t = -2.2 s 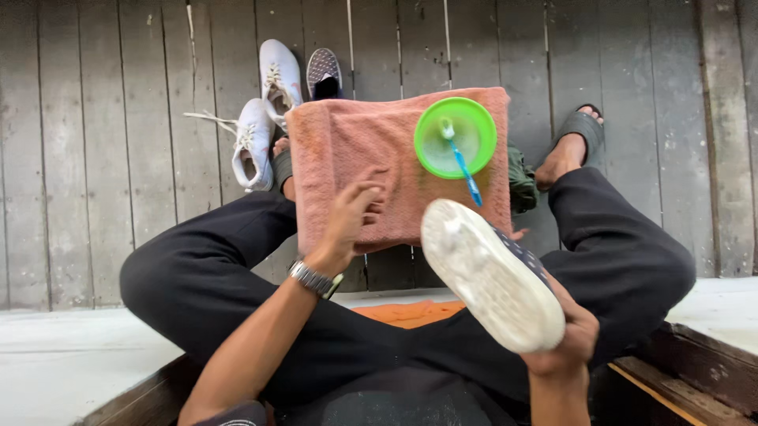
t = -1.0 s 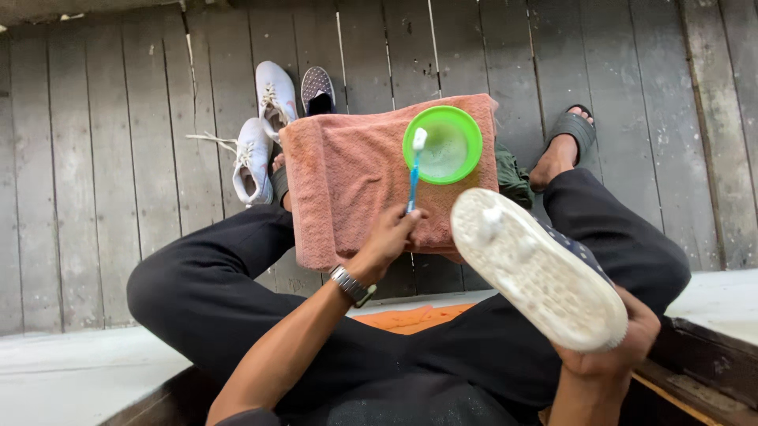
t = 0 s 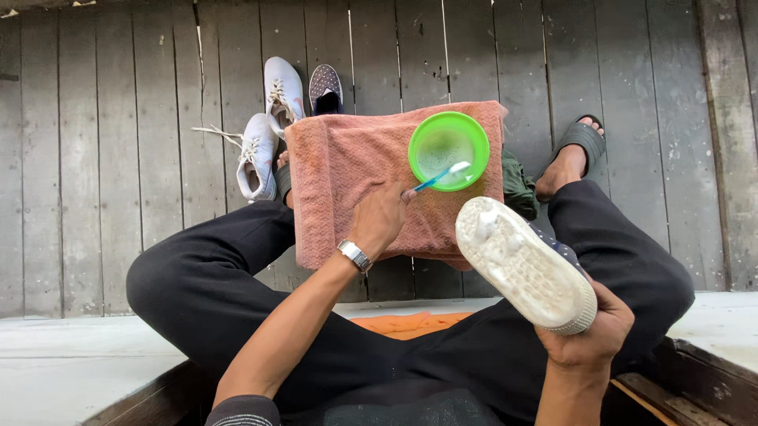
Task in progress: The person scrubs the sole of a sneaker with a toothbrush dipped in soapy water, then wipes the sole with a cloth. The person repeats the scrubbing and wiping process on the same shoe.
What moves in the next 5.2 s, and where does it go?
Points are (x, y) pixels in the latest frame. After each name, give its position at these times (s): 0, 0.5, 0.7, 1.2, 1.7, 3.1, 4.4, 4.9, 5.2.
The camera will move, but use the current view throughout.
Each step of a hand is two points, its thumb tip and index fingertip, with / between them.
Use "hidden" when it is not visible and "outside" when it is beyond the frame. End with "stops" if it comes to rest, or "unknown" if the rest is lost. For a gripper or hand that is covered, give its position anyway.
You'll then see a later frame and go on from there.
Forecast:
navy polka-dot sneaker with white sole: (526, 265) (519, 262) (517, 263) (515, 261) (495, 247) (483, 194) (470, 191) (467, 181) (465, 184)
blue toothbrush: (431, 182) (428, 165) (427, 159) (425, 150) (360, 154) (405, 174) (433, 196) (429, 187) (433, 194)
green plastic bowl: (448, 151) (448, 151) (448, 151) (446, 152) (379, 149) (346, 151) stops
left hand: (411, 191)/(401, 201) (407, 187)/(410, 185) (420, 169)/(410, 184) (403, 153)/(404, 167) (343, 158)/(345, 163) (391, 199)/(400, 195) (422, 222)/(421, 227) (419, 216)/(422, 224) (425, 222)/(430, 223)
right hand: (583, 276)/(568, 253) (574, 270)/(555, 249) (570, 267)/(554, 245) (569, 266)/(551, 246) (532, 245)/(520, 231) (541, 186)/(517, 170) (535, 186)/(501, 175) (529, 193)/(512, 173) (527, 195)/(511, 175)

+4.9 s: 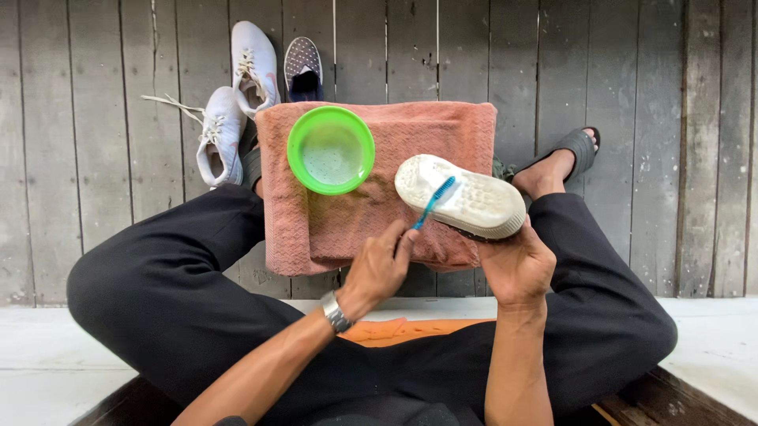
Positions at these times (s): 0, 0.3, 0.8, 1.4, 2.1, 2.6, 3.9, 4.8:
blue toothbrush: (428, 211) (433, 220) (440, 223) (443, 229) (454, 238) (455, 229) (443, 230) (419, 215)
left hand: (411, 237)/(413, 243) (419, 245)/(421, 244) (425, 247)/(425, 253) (430, 252)/(425, 257) (437, 265)/(438, 260) (441, 256)/(438, 256) (429, 255)/(430, 254) (405, 237)/(407, 243)
right hand: (526, 217)/(509, 194) (523, 219)/(508, 196) (522, 222)/(504, 193) (516, 226)/(505, 195) stops

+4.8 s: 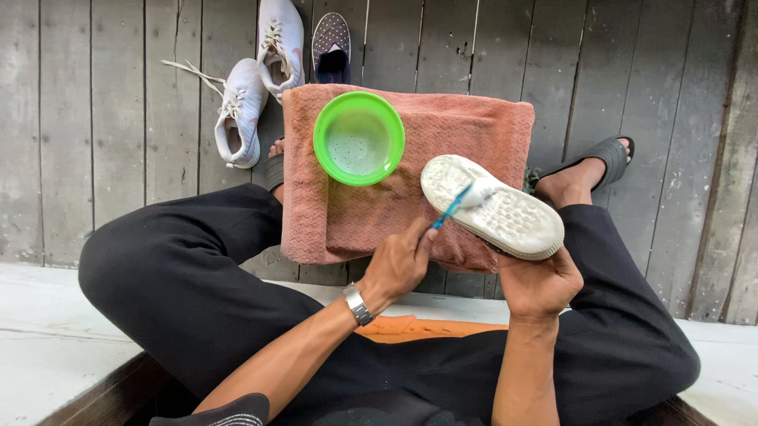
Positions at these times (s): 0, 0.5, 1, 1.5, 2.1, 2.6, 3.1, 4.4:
blue toothbrush: (448, 213) (425, 198) (423, 208) (439, 221) (440, 219) (427, 207) (447, 228) (447, 221)
left hand: (431, 234)/(431, 240) (415, 218)/(414, 218) (415, 228)/(416, 233) (432, 240)/(429, 242) (432, 240)/(430, 244) (416, 226)/(417, 228) (434, 247)/(431, 252) (437, 243)/(435, 246)

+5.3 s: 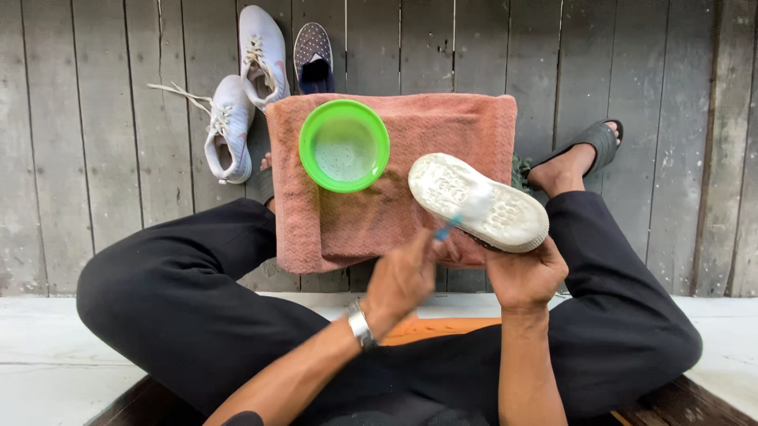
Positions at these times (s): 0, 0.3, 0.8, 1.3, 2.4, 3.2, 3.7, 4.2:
blue toothbrush: (447, 230) (447, 226) (468, 245) (442, 219) (428, 212) (441, 227) (416, 219) (423, 212)
left hand: (439, 248)/(435, 251) (441, 246)/(436, 247) (458, 265)/(454, 263) (429, 239)/(430, 237) (414, 235)/(421, 238) (423, 242)/(432, 266) (399, 228)/(410, 253) (414, 231)/(417, 235)

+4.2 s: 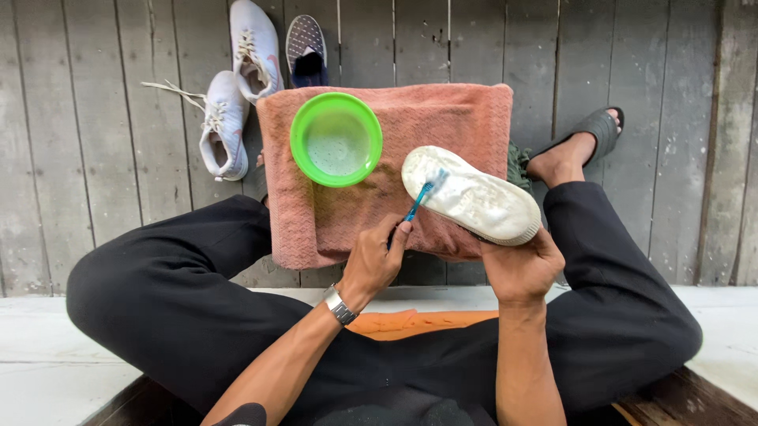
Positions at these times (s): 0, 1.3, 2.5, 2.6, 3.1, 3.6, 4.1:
blue toothbrush: (416, 206) (460, 227) (444, 220) (431, 218) (421, 215) (407, 208) (431, 219)
left hand: (407, 225)/(410, 230) (444, 251)/(442, 251) (432, 245)/(431, 246) (422, 238)/(418, 240) (415, 238)/(413, 240) (403, 227)/(400, 231) (419, 243)/(419, 242)

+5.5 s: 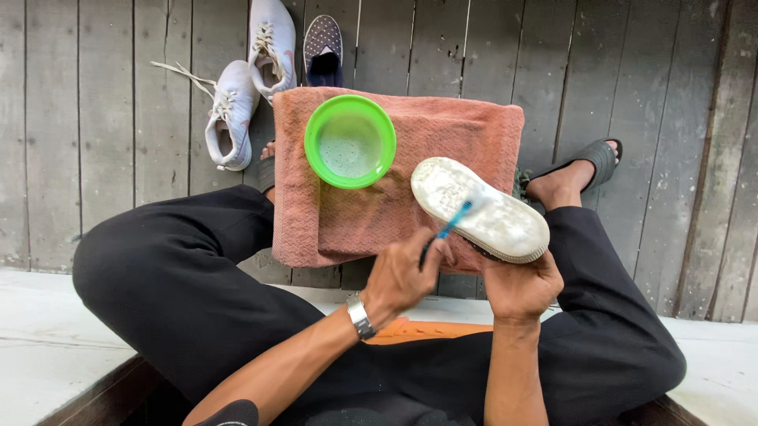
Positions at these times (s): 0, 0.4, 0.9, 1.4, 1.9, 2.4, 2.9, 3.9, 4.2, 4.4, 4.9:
blue toothbrush: (451, 224) (468, 246) (457, 228) (474, 254) (447, 225) (463, 246) (436, 225) (446, 224) (442, 220) (460, 246) (458, 228)
left hand: (442, 246)/(439, 250) (456, 268)/(451, 263) (446, 248)/(443, 249) (459, 271)/(461, 266) (439, 246)/(436, 243) (449, 267)/(446, 266) (426, 244)/(426, 243) (435, 245)/(433, 243) (432, 239)/(432, 243) (453, 264)/(451, 263) (445, 252)/(447, 248)
right hand: (538, 244)/(530, 213) (537, 243)/(525, 211) (536, 240)/(524, 207) (535, 241)/(525, 213) (538, 239)/(528, 206) (538, 241)/(526, 210) (544, 238)/(527, 209) (547, 229)/(528, 206) (553, 224)/(538, 202) stops

